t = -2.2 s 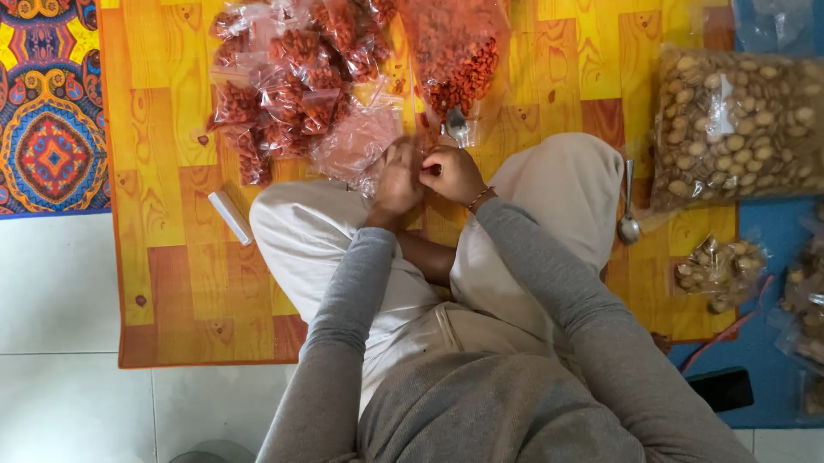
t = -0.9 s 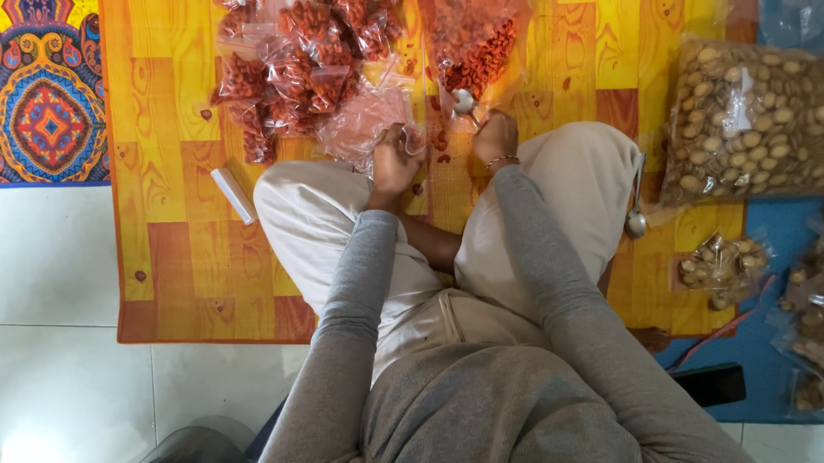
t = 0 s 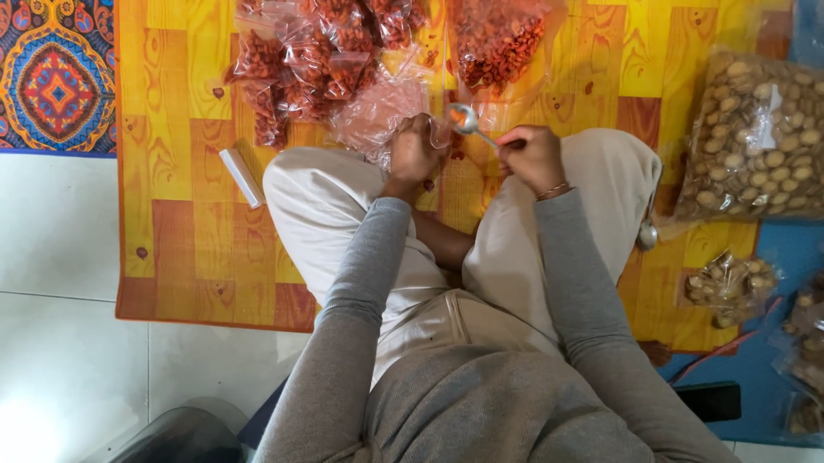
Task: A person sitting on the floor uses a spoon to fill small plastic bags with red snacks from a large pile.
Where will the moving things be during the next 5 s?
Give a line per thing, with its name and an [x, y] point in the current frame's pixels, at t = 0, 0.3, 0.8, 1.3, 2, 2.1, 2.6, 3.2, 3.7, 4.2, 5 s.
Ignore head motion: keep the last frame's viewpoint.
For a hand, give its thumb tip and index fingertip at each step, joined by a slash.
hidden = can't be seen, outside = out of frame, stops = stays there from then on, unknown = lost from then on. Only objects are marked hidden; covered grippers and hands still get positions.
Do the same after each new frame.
metal spoon: [479, 131] [473, 120] [488, 130] [520, 109] [503, 113] [503, 118] [467, 132] hidden hidden [529, 122] [503, 118]
small clear plastic bag: [436, 135] [436, 133] [428, 130] [431, 130] [432, 133] [434, 133] [440, 137] [430, 133] [428, 126] [428, 132] [420, 138]
large plastic bag of red snacks: [497, 40] [497, 40] [497, 40] [497, 40] [497, 40] [497, 40] [497, 40] [506, 23] [505, 36] stops
left hand: [447, 146]/[431, 127] [450, 138]/[433, 125] [449, 136]/[428, 128] [447, 142]/[432, 130] [450, 144]/[434, 132] [452, 145]/[436, 134] [460, 141]/[443, 132] [461, 130]/[431, 110] [462, 131]/[432, 113] [458, 138]/[434, 124] [446, 141]/[423, 134]
right hand: [504, 151]/[495, 143] [499, 138]/[495, 135] [498, 151]/[495, 150] [527, 134]/[531, 132] [519, 132]/[515, 129] [524, 139]/[520, 134] [490, 153]/[489, 144] [514, 97]/[529, 62] [507, 118]/[513, 84] [566, 111]/[566, 102] [534, 120]/[531, 114]

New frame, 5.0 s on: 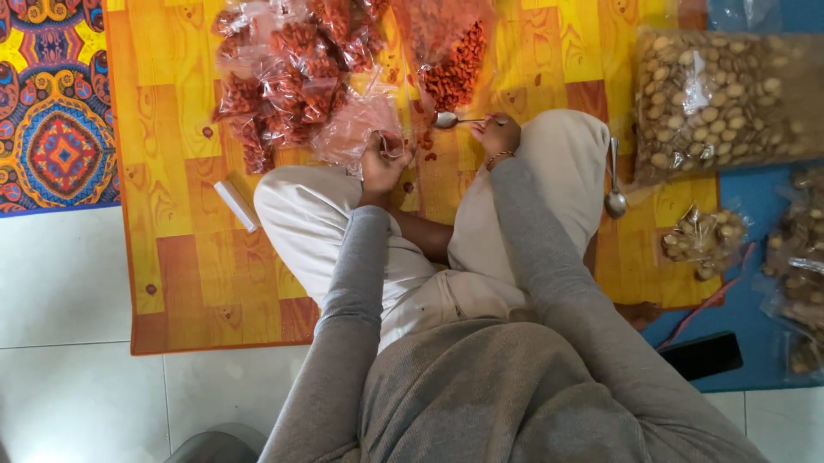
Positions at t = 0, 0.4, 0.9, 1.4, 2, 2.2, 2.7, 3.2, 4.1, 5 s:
metal spoon: [465, 120] [462, 119] [482, 123] [437, 143] [480, 120] [469, 123] [461, 123] [473, 118] [439, 141] [464, 129]
small clear plastic bag: [390, 147] [394, 149] [400, 150] [411, 152] [405, 150] stops
left hand: [414, 146]/[392, 142] [416, 153]/[394, 145] [419, 152]/[400, 142] [429, 157]/[405, 144] [426, 156]/[405, 144] [426, 158]/[403, 145] [424, 153]/[401, 146] [421, 159]/[399, 149] stops
right hand: [492, 117]/[488, 112] [485, 122]/[485, 116] [510, 118]/[503, 115] [459, 139]/[453, 138] [499, 119]/[493, 118] [495, 125]/[486, 120] [489, 126]/[481, 122] [506, 118]/[494, 117] [466, 128]/[457, 129] [491, 121]/[483, 124]

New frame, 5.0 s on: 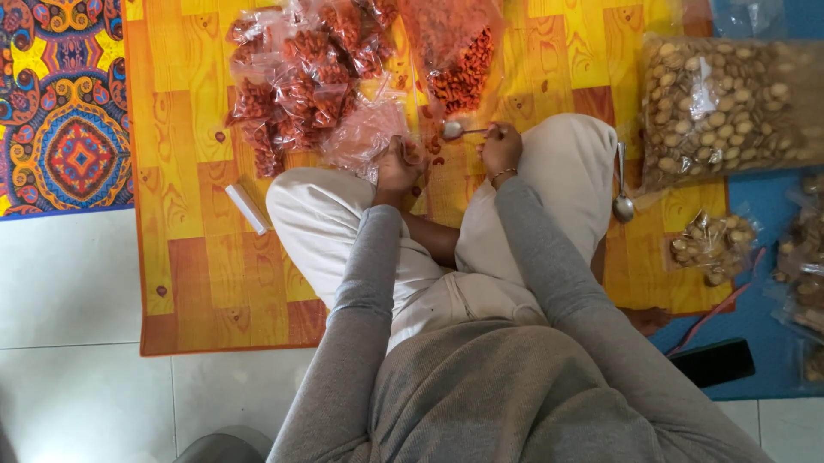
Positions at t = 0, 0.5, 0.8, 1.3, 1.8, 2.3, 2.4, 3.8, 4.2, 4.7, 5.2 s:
metal spoon: [469, 131] [474, 124] [468, 126] [472, 119] [483, 121] [448, 144] [442, 145] [462, 130] [480, 115] [469, 132] [484, 122]
right hand: [496, 123]/[488, 125] [501, 126]/[495, 123] [494, 126]/[488, 124] [495, 122]/[488, 119] [513, 125]/[502, 121] [471, 140]/[466, 139] [464, 143]/[456, 142] [497, 121]/[488, 122] [507, 116]/[500, 114] [497, 130]/[490, 129] [510, 129]/[502, 124]

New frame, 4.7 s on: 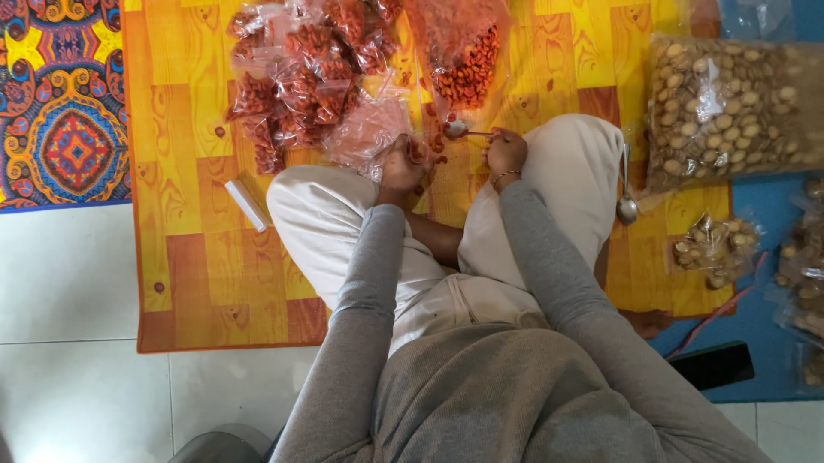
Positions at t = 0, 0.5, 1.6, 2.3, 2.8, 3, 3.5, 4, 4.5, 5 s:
metal spoon: [471, 132] [486, 123] [471, 137] [487, 115] [474, 115] [475, 114] [483, 126] [456, 133] [507, 110] [485, 114]
right hand: [499, 131]/[492, 130] [512, 131]/[505, 125] [503, 131]/[494, 130] [509, 117]/[505, 116] [500, 124]/[493, 118] [504, 125]/[496, 119] [521, 124]/[509, 123] [485, 140]/[475, 135] [516, 117]/[517, 109] [508, 122]/[502, 116]

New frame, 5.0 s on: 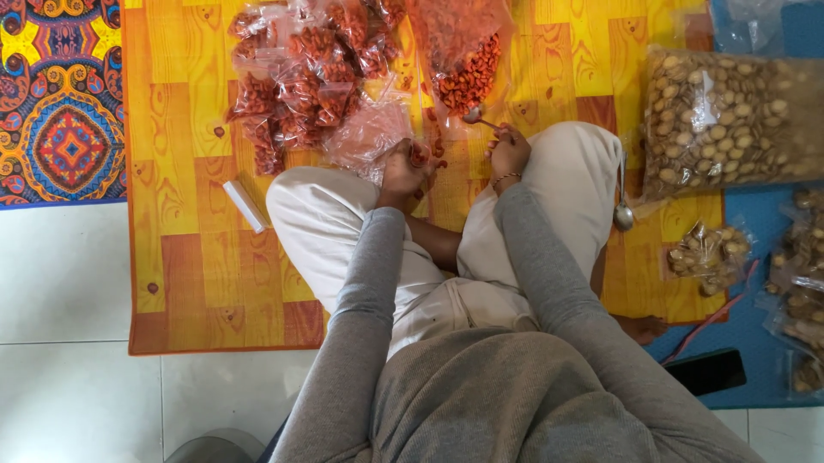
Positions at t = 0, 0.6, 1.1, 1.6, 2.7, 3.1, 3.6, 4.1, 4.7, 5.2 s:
metal spoon: [483, 122] [481, 123] [458, 138] [500, 125] [487, 129] [464, 158] [439, 169] [493, 130] [470, 130] [467, 133]
left hand: [443, 168]/[425, 160] [434, 163]/[418, 155] [439, 161]/[422, 155] [435, 164]/[420, 153] [433, 163]/[419, 156] [435, 168]/[419, 158] [438, 171]/[425, 160] [444, 174]/[428, 160] [438, 154]/[425, 145] [442, 157]/[425, 143]
right hand: [506, 131]/[499, 124] [514, 133]/[502, 128] [488, 143]/[479, 139] [511, 135]/[509, 129] [517, 141]/[506, 132] [500, 160]/[487, 154] [453, 178]/[442, 171] [518, 132]/[512, 129] [501, 136]/[492, 130] [503, 132]/[493, 131]

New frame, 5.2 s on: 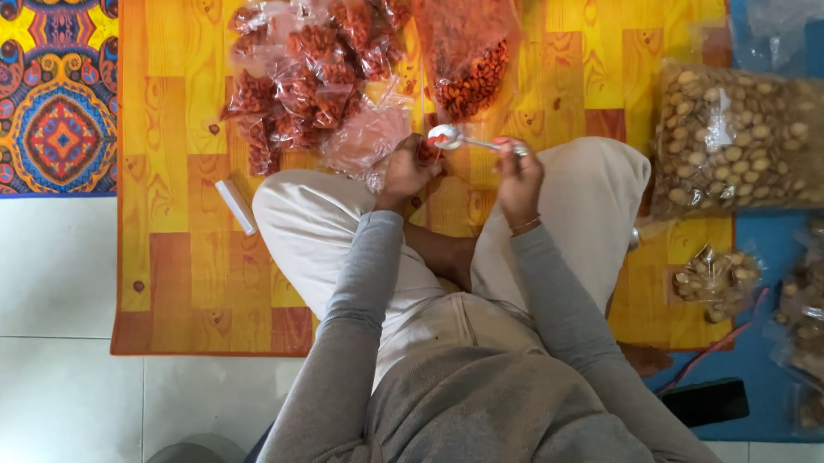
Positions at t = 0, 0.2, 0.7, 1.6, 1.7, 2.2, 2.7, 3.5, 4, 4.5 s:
metal spoon: [471, 141] [480, 129] [474, 146] [472, 129] [493, 127] [478, 133] [490, 133] [480, 131] [467, 129] [467, 129]
small clear plastic bag: [426, 152] [424, 154] [423, 157] [423, 151] [425, 155] [426, 155] [425, 151] [427, 151] [439, 157] [449, 159]
left hand: [445, 164]/[428, 149] [446, 166]/[430, 151] [448, 166]/[431, 155] [449, 166]/[428, 153] [450, 166]/[431, 153] [450, 167]/[433, 155] [452, 163]/[433, 150] [449, 163]/[433, 146] [456, 177]/[447, 149] [466, 182]/[463, 152]
right hand: [509, 143]/[499, 141] [509, 142]/[500, 135] [505, 156]/[494, 152] [504, 146]/[495, 137] [516, 141]/[511, 132] [501, 146]/[494, 139] [526, 144]/[515, 137] [493, 148]/[504, 138] [445, 162]/[447, 165] [468, 155]/[472, 156]

